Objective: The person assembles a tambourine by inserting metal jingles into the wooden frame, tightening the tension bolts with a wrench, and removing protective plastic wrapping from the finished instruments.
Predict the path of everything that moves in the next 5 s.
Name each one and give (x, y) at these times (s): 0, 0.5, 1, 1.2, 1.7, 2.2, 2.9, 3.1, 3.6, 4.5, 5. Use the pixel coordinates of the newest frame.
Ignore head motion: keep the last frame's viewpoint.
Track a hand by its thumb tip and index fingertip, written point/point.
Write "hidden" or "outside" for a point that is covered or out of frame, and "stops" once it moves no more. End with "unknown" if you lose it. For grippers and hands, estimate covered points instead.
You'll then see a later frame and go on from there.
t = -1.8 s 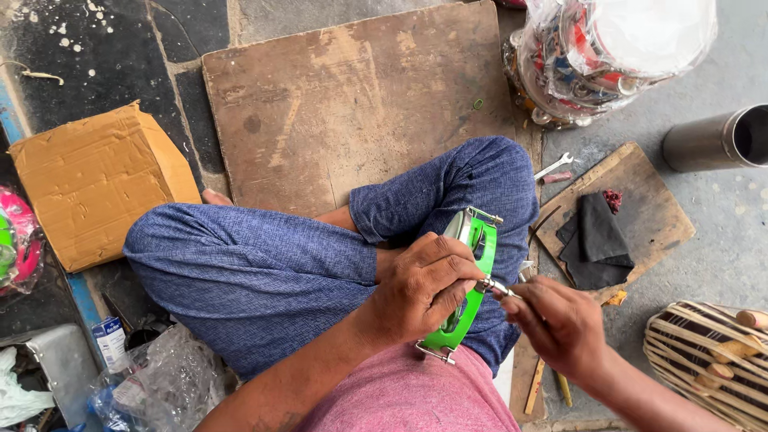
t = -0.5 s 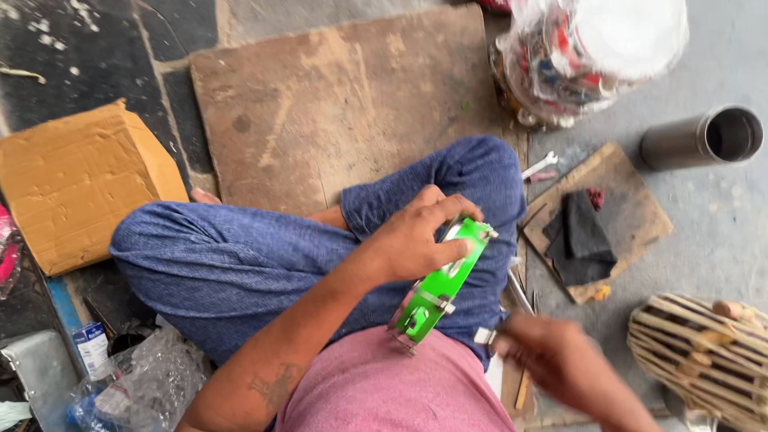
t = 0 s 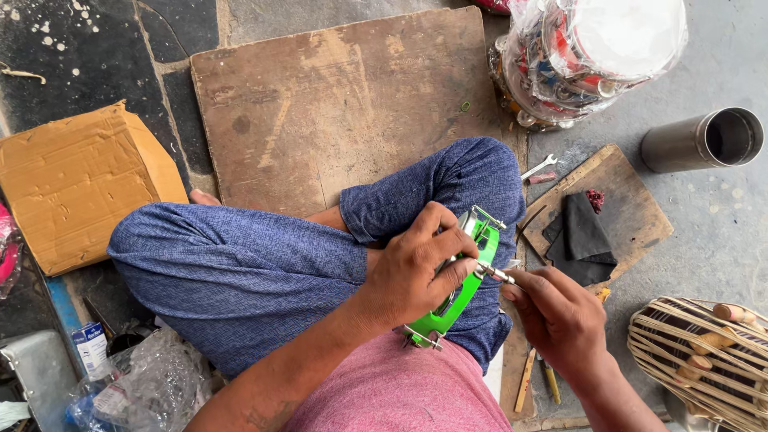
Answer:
green tambourine: (456, 278) (459, 288) (449, 256) (456, 254) (435, 270) (455, 294) (472, 276) (472, 280) (466, 285) (422, 280) (370, 221)
small metal tuning key: (502, 277) (507, 298) (499, 301) (494, 281) (502, 244) (510, 251) (522, 274) (516, 284) (512, 303) (470, 235) (497, 239)
left hand: (475, 265)/(469, 255) (479, 285)/(464, 257) (425, 256)/(421, 215) (456, 268)/(429, 189) (463, 259)/(441, 212) (483, 307)/(469, 287) (469, 305)/(498, 252) (486, 277)/(492, 264) (478, 295)/(484, 281) (396, 260)/(386, 253) (281, 256)/(313, 229)
right hand: (503, 289)/(511, 273) (525, 291)/(524, 329) (520, 295)/(514, 329) (508, 286)/(504, 311) (511, 251)/(501, 257) (515, 256)/(500, 269) (521, 279)/(530, 269) (514, 290)/(522, 277) (528, 287)/(522, 323) (472, 239)/(495, 242) (429, 216)/(429, 184)

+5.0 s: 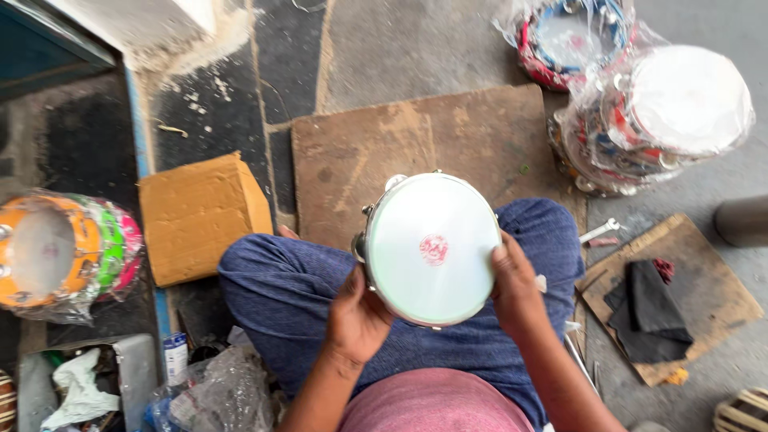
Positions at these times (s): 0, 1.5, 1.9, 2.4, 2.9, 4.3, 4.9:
green tambourine: (432, 250) (400, 205) (438, 219) (422, 214) (439, 199) (436, 211) (432, 202)
left hand: (356, 269)/(383, 252) (414, 309)/(409, 263) (439, 317)/(432, 255) (397, 303)/(386, 228) (461, 298)/(450, 261) (365, 252)/(395, 217) (365, 246)/(384, 207)
right hand: (486, 250)/(487, 224) outside (642, 334)/(661, 228) (497, 348)/(535, 237) (548, 332)/(583, 223) (468, 304)/(482, 232) (558, 355)/(593, 272)

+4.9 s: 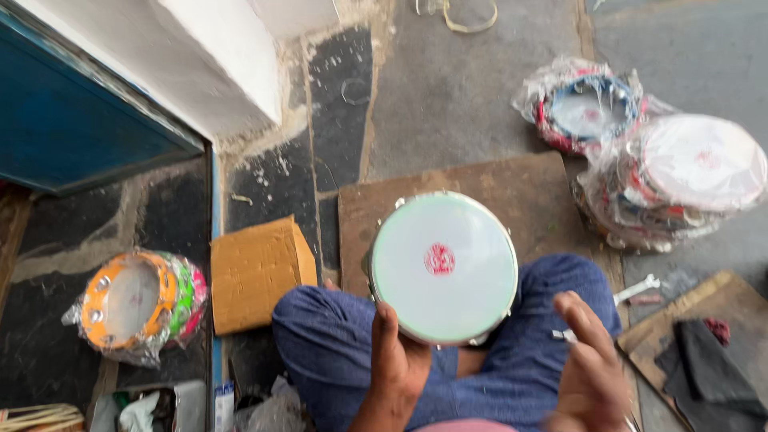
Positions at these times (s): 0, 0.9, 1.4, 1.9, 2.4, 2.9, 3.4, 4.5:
green tambourine: (443, 268) (447, 277) (489, 313) (472, 332) (476, 336) (475, 288) (408, 281) (416, 277)
left hand: (383, 304)/(403, 274) (390, 315)/(410, 285) (477, 385)/(460, 371) (448, 389)/(444, 392) (447, 394)/(446, 393) (459, 383)/(434, 353) (376, 327)/(357, 283) (373, 319)/(386, 292)
right hand: (555, 398)/(575, 315) (502, 399)/(515, 315) (598, 291)/(555, 283) (561, 304)/(527, 291) (569, 308)/(530, 298) (568, 305)/(533, 299) (541, 321)/(524, 304) (456, 372)/(460, 303)

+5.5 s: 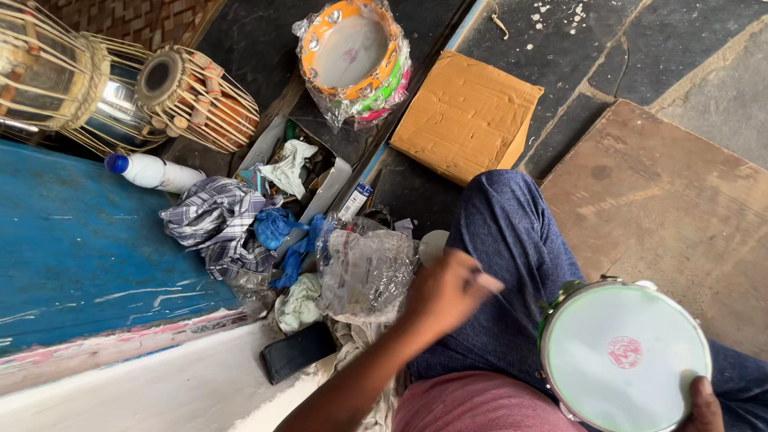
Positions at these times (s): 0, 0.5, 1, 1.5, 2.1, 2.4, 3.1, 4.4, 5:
green tambourine: (624, 355) (628, 365) (660, 400) (661, 407) (636, 348) (579, 341) (542, 336) (560, 318) (547, 306)
clear plastic bag: (366, 266) (379, 239) (487, 258) (483, 245) (486, 250) (475, 234) (497, 222) (541, 209) (517, 230)
left hand: (494, 293)/(472, 270) (395, 269)/(388, 262) (536, 327)/(536, 321) (519, 323)/(515, 285) (527, 273)/(525, 274) (512, 259)/(518, 249) (542, 246)/(526, 240) (490, 258)/(494, 250) (488, 314)/(483, 317)
right hand: (696, 369)/(671, 341) (713, 397)/(689, 363) outside/(728, 422) outside/(725, 429) (700, 413)/(692, 377) (640, 386)/(635, 353) (564, 371)/(581, 332) (629, 329)/(613, 308) (620, 327)/(589, 310)

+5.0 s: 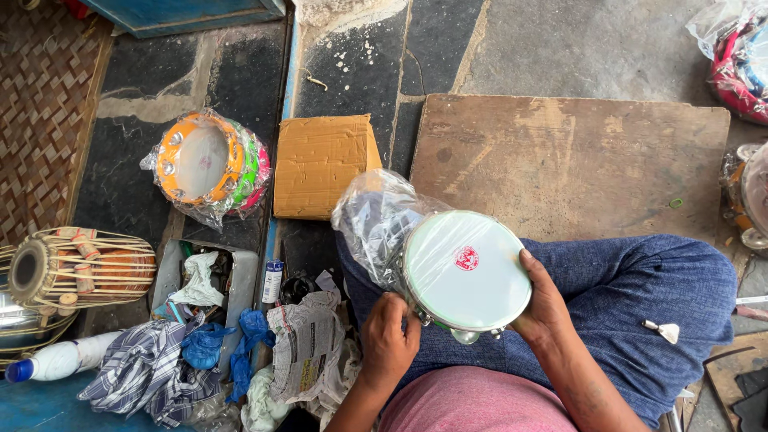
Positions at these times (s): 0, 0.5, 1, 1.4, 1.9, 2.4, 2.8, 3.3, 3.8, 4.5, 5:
green tambourine: (466, 271) (474, 265) (482, 250) (491, 245) (487, 258) (506, 256) (521, 278) (527, 304) (504, 310) (513, 308) (527, 300)
clear plastic bag: (390, 230) (405, 233) (424, 237) (463, 229) (485, 246) (533, 250) (558, 282) (559, 306) (504, 310) (513, 308) (527, 300)
left hand: (412, 310)/(405, 317) (421, 310)/(410, 318) (466, 330)/(455, 338) (520, 278)/(495, 246) (531, 284)/(527, 272) (613, 334)/(611, 323) (542, 310)/(552, 294) (523, 290)/(513, 275) (530, 336)/(524, 313) (521, 320)/(523, 311) (537, 294)/(526, 300)
right hand: (523, 255)/(501, 253) (534, 255)/(517, 251) (541, 257)/(524, 246) (525, 273)/(540, 247) (497, 299)/(524, 263) (534, 279)/(552, 257) (533, 314)/(529, 269) (591, 353)/(598, 296) (533, 337)/(530, 313) (515, 370)/(521, 316) (526, 352)/(540, 300)

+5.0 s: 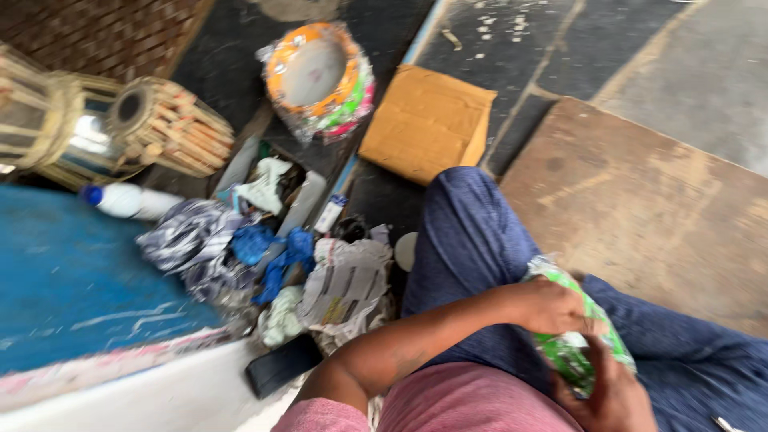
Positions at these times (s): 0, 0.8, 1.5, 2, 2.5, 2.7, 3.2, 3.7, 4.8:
green tambourine: (578, 330) (611, 326) (522, 289) (514, 278) (513, 282) (505, 283) (497, 280) (495, 292) outside
clear plastic bag: (578, 330) (611, 326) (522, 289) (514, 278) (513, 282) (505, 283) (497, 280) (495, 292) outside
crumpled newspaper sheet: (344, 286) (366, 262) (513, 283) (514, 288) (508, 294) (506, 295) (493, 287) (491, 299) outside
left hand: (598, 329)/(574, 329) (354, 289)/(360, 277) (471, 347)/(474, 343) (476, 346)/(481, 341) (477, 282)/(463, 231) (467, 278)/(454, 231) (457, 265)/(446, 226) (458, 274)/(448, 231) (606, 247)/(596, 206)
right hand: (556, 376)/(591, 335) (629, 379)/(650, 348) (526, 352)/(551, 315) (490, 344)/(488, 312) (495, 362)/(488, 321) (604, 293)/(624, 273) (559, 283)/(568, 255) (542, 289)/(548, 268) outside

